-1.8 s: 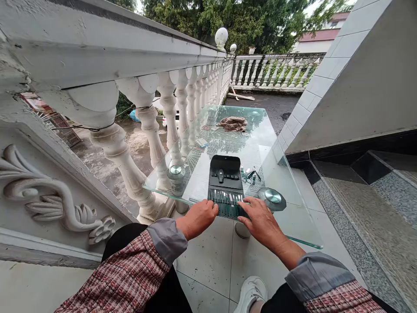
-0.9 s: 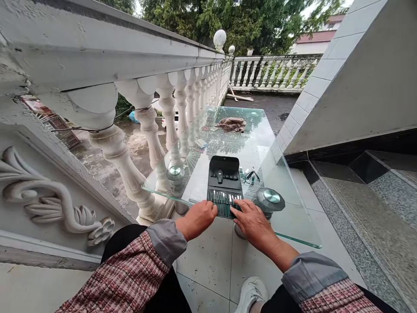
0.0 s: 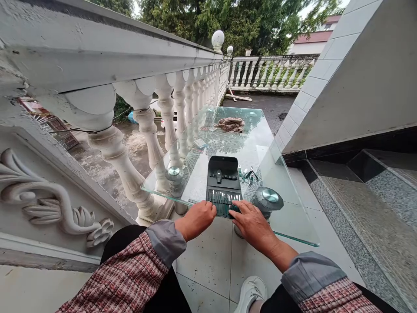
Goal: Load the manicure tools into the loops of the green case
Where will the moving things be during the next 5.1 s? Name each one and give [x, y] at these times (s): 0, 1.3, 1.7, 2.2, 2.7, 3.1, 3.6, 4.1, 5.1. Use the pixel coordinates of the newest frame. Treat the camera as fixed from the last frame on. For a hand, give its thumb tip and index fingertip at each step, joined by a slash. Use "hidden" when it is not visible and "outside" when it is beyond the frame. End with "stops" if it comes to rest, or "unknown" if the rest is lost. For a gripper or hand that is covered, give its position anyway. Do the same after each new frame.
left hand: [207, 212]/[210, 214] [207, 214]/[210, 214] [206, 213]/[210, 214] [205, 213]/[209, 215] [203, 213]/[206, 216] [204, 214]/[209, 215] [205, 214]/[208, 217] [205, 212]/[208, 215] [212, 186]/[212, 190]
right hand: [236, 219]/[229, 213] [248, 214]/[247, 210] [247, 215]/[244, 209] [244, 217]/[241, 208] [245, 218]/[242, 209] [245, 218]/[241, 209] [245, 219]/[241, 209] [259, 187]/[257, 183] [238, 167]/[239, 163]

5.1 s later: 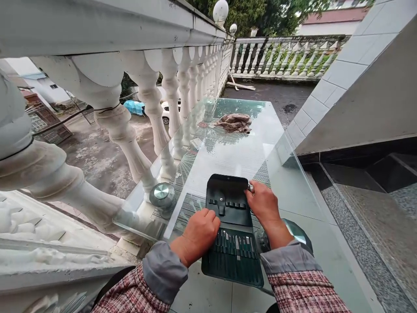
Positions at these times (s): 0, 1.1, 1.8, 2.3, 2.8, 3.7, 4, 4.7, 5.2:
green manicure case: [231, 228] [232, 231] [239, 235] [243, 239] [242, 241] [241, 245] stops
large nail clipper: [250, 187] [245, 204] [246, 189] [248, 194] [252, 189] [244, 208] [242, 211] [241, 219] [243, 223]
left hand: [212, 223]/[213, 229] [219, 212]/[220, 195] [229, 217]/[233, 194] [228, 221]/[235, 199] [239, 223]/[235, 210] [228, 218]/[230, 220] [228, 217]/[228, 220] [227, 217]/[228, 221] [229, 222]/[235, 216]
right hand: [248, 190]/[249, 182] [245, 200]/[240, 190] [240, 192]/[244, 182] [240, 192]/[247, 184] [245, 189]/[252, 185] [239, 204]/[240, 201] [236, 208]/[235, 204] [238, 210]/[232, 210] [298, 191]/[295, 187]

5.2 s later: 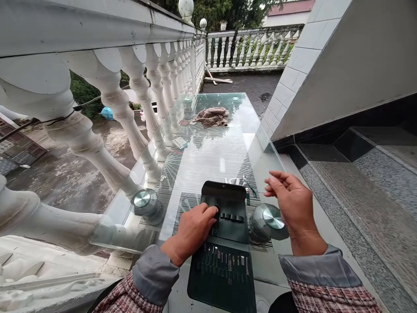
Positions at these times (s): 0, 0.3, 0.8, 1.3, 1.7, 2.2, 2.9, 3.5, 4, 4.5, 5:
green-handled cuticle nipper: [249, 187] [249, 187] [249, 185] [259, 181] [243, 210] [242, 233] [236, 223] [235, 221] [235, 216] [237, 220] [230, 225]
left hand: [211, 220]/[216, 212] [216, 224]/[220, 215] [211, 222]/[215, 213] [197, 210]/[202, 208] [199, 213]/[202, 213] [201, 214]/[206, 195] [201, 214]/[207, 198] stops
right hand: [267, 178]/[266, 174] [265, 186]/[264, 183] [255, 188]/[255, 194] [263, 183]/[262, 184] [255, 216]/[252, 215] [260, 245]/[252, 244] [246, 232]/[243, 224] [246, 234]/[242, 233] [232, 232]/[225, 231] [244, 226]/[246, 224] [261, 197]/[260, 194]

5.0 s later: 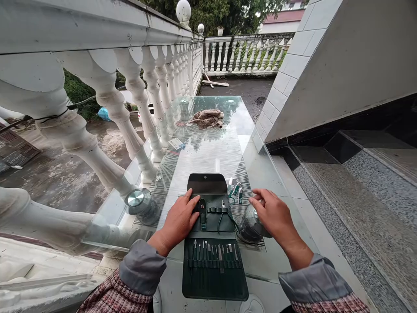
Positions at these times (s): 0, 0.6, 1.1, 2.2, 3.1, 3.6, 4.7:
small nail clipper: [240, 197] [243, 191] [246, 189] [211, 196] [212, 209] stops
right hand: [252, 196]/[251, 193] [246, 195]/[242, 185] [245, 186]/[246, 180] [211, 195]/[208, 189] [211, 198]/[209, 200] [213, 198]/[208, 201] [239, 190]/[236, 191]

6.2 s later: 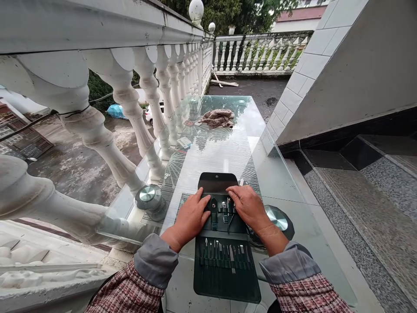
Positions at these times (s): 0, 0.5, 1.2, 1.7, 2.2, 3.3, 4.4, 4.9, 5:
small green scissors: [244, 199] [244, 199] [244, 199] [244, 199] [245, 199] [250, 203] [251, 202] stops
left hand: [206, 213]/[210, 198] [206, 213]/[209, 197] [206, 212]/[209, 197] [206, 212]/[211, 198] [206, 212]/[207, 208] [206, 212]/[206, 209] [205, 210]/[207, 208] [199, 209]/[206, 204] [198, 210]/[206, 203]
right hand: [231, 191]/[226, 193] [229, 193]/[224, 194] [267, 181]/[265, 175] [245, 186]/[237, 185] [248, 196]/[243, 194] [258, 203]/[258, 207] [253, 201]/[253, 203] [255, 201]/[256, 206] [257, 201]/[258, 206]

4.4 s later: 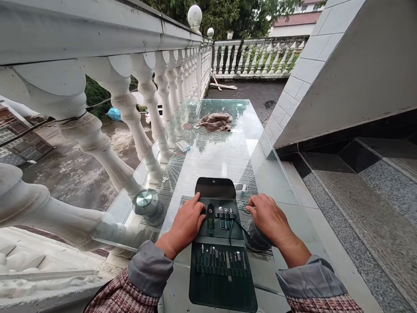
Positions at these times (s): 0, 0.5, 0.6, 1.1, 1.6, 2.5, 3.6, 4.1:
small green scissors: [248, 208] [249, 212] [251, 210] [250, 205] [230, 204] [218, 197] [217, 238] [217, 236]
left hand: [202, 216]/[204, 214] [195, 215]/[203, 210] [195, 215]/[203, 209] stops
right hand: [250, 206]/[251, 208] [253, 207]/[253, 212] [254, 206]/[255, 212] [250, 201]/[248, 197] [227, 197]/[231, 192] [220, 192]/[220, 188] [228, 256]/[218, 254] [227, 257]/[218, 255]

